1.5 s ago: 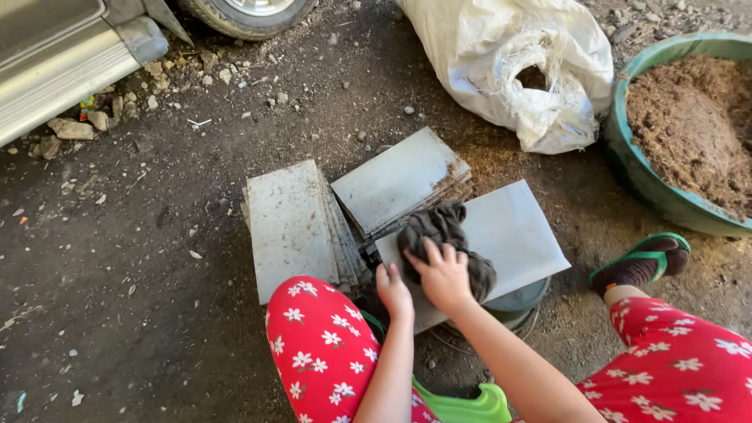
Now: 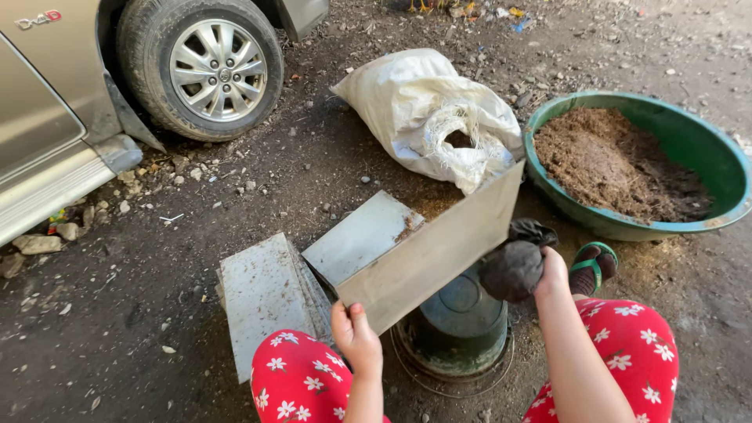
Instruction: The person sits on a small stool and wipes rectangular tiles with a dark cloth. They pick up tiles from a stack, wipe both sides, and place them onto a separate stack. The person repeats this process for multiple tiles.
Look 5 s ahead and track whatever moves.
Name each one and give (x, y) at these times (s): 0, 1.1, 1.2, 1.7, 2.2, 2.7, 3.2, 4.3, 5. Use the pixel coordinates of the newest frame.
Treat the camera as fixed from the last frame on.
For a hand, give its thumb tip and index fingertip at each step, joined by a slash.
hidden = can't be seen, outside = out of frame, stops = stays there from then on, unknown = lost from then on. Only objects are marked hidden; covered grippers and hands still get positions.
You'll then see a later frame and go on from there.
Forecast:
dark cloth: (517, 263) (474, 296) stops
gray rectangular tile: (432, 249) (485, 229) (555, 230) outside hidden hidden hidden hidden hidden
left hand: (361, 305)/(362, 303) (392, 275)/(397, 266) (413, 265)/(427, 255) (345, 279)/(332, 261) (342, 290)/(335, 278) (348, 292)/(341, 278) (352, 286)/(343, 273) (348, 286)/(341, 290) (376, 280)/(351, 291)
right hand: (534, 237)/(519, 235) (515, 266)/(510, 261) (589, 271)/(586, 269) outside outside (750, 366)/outside (606, 291)/(626, 262) (444, 307)/(447, 280) (442, 308)/(444, 278)

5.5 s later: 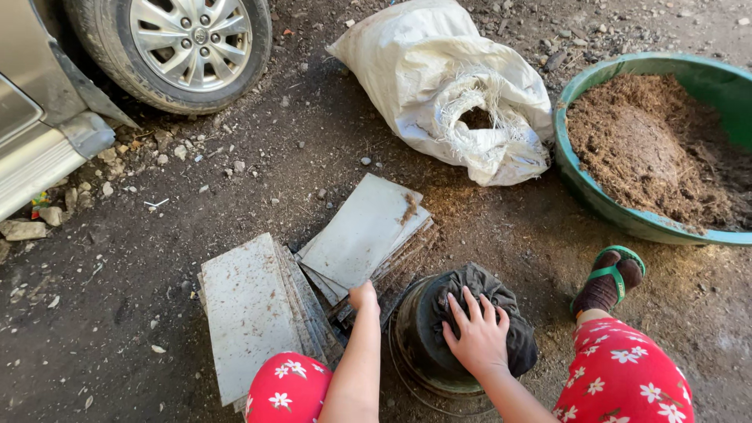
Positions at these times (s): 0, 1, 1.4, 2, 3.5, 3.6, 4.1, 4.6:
dark cloth: (485, 313) (485, 313) (485, 313) (481, 304) (581, 268) (567, 237) (417, 308) (553, 234)
gray rectangular tile: (365, 231) (320, 206) (346, 206) (339, 253) (451, 312) stops
left hand: (371, 274)/(355, 283) (309, 221)/(308, 220) (328, 235)/(318, 234) (302, 272)/(305, 268) (386, 352)/(384, 345) (378, 346)/(377, 339) (374, 341)/(377, 339) (391, 356)/(388, 358)
right hand: (446, 324)/(450, 291) (443, 319)/(448, 290) (440, 315)/(445, 286) (454, 315)/(447, 282) (546, 257)/(542, 232) (538, 236)/(531, 212) (401, 324)/(381, 309) (527, 228)/(517, 212)

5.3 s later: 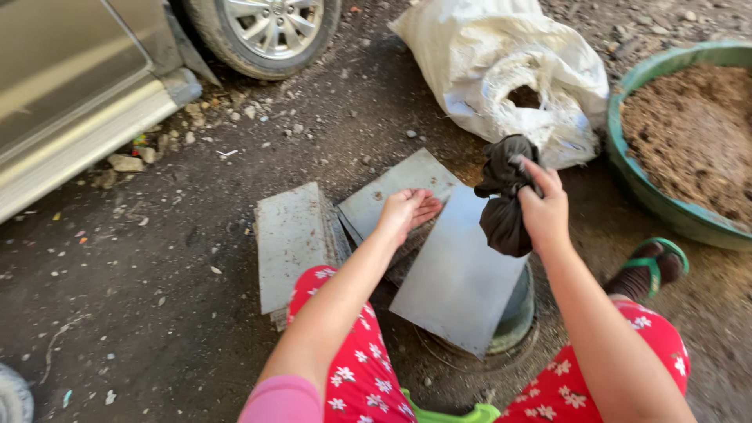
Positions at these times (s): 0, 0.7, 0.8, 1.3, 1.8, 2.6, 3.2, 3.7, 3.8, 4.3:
dark cloth: (509, 195) (515, 163) (543, 152) (602, 175) (594, 192) (480, 259) (546, 209) (504, 274) (542, 274) (577, 278)
gray rectangular tile: (462, 269) (462, 269) (462, 269) (472, 274) (471, 275) (471, 287) (456, 281) (452, 282) (452, 282) (464, 269)
left hand: (424, 193)/(430, 195) (398, 178)/(405, 172) (404, 182)/(408, 195) (510, 256)/(521, 219) (423, 216)/(399, 215) (391, 295)/(382, 295) (382, 296)/(372, 297) (382, 298)/(371, 299) (385, 298)/(374, 299) (386, 262)/(389, 260)
right hand: (523, 192)/(520, 161) (509, 169)/(500, 142) (549, 155)/(547, 126) (611, 183)/(613, 143) (593, 191)/(592, 156) (451, 267)/(442, 249) (532, 213)/(522, 199) (481, 291)/(472, 273) (512, 275)/(507, 259) (590, 250)/(599, 232)

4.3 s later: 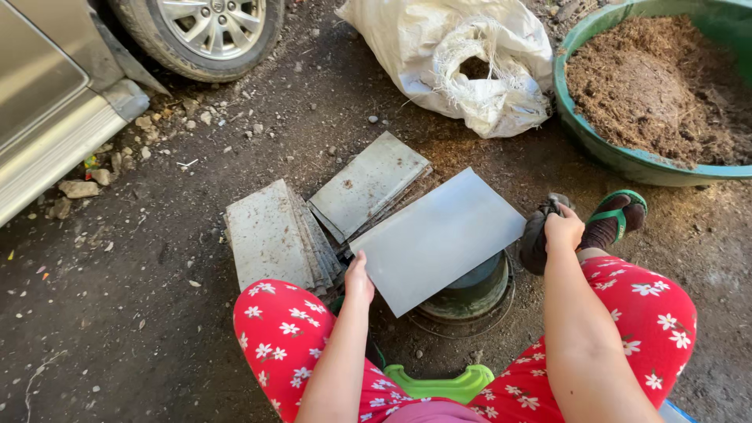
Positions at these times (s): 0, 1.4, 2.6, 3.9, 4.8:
dark cloth: (542, 233) (507, 210) (565, 105) (489, 226) (545, 170)
gray rectangular tile: (436, 240) (407, 208) (454, 192) (456, 170) (432, 210)
left hand: (362, 247)/(365, 244) (339, 208)/(344, 209) (467, 131)/(467, 86) (441, 143)/(426, 113) (394, 201)/(389, 186)
right hand: (550, 204)/(556, 187) (509, 178)/(503, 156) (503, 102)/(503, 97) (507, 188)/(504, 175) (496, 172)/(495, 164)

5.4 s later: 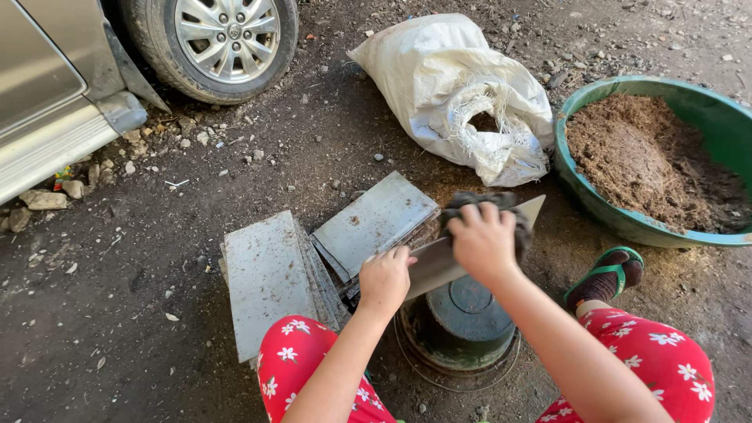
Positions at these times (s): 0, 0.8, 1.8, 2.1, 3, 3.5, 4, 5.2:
dark cloth: (485, 226) (518, 271) (569, 246) (561, 250) (477, 290) (549, 216) (458, 270) (506, 213)
gray rectangular tile: (452, 256) (458, 251) (437, 265) (420, 250) (457, 298) (457, 298) (453, 300) (456, 306)
left hand: (413, 257)/(406, 260) (407, 258)/(399, 260) (384, 277)/(376, 276) (387, 290)/(374, 278) (387, 328)/(385, 334) (384, 323)/(383, 331) (381, 325)/(379, 332) (495, 181)/(505, 195)
right hand: (462, 233)/(458, 226) (530, 237)/(523, 224) (585, 226)/(578, 205) (581, 232)/(573, 210) (462, 303)/(452, 282) (528, 225)/(514, 206) (440, 281)/(424, 272) (516, 202)/(507, 184)

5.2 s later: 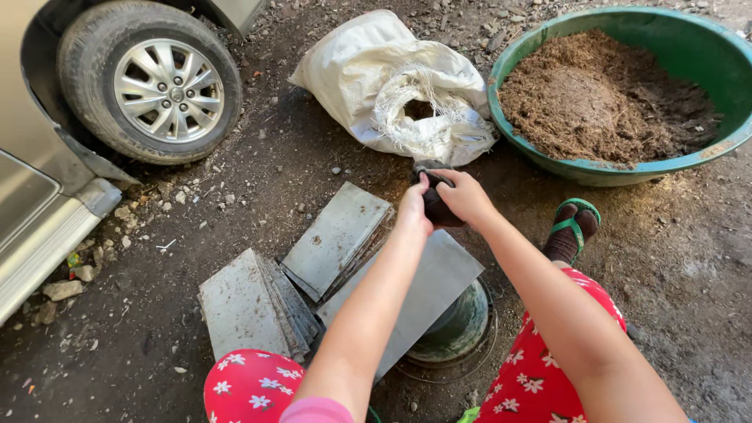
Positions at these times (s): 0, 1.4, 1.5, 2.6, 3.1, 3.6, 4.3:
dark cloth: (438, 197) (455, 201) (439, 222) (487, 214) (441, 262) (473, 232) (418, 318)
gray rectangular tile: (405, 302) (412, 304) (425, 302) (442, 312) (424, 307) stops
left hand: (423, 169)/(439, 178) (340, 300)/(327, 307) (352, 305)/(343, 315) (377, 341)/(371, 347) (362, 322)/(359, 331) (366, 323)/(362, 335) (354, 326)/(359, 335)
right hand: (436, 186)/(426, 170) (454, 204)/(442, 185) (433, 224)/(419, 209) (460, 206)/(463, 197) (418, 268)/(404, 257) (447, 222)/(441, 215) (399, 339)/(384, 324)

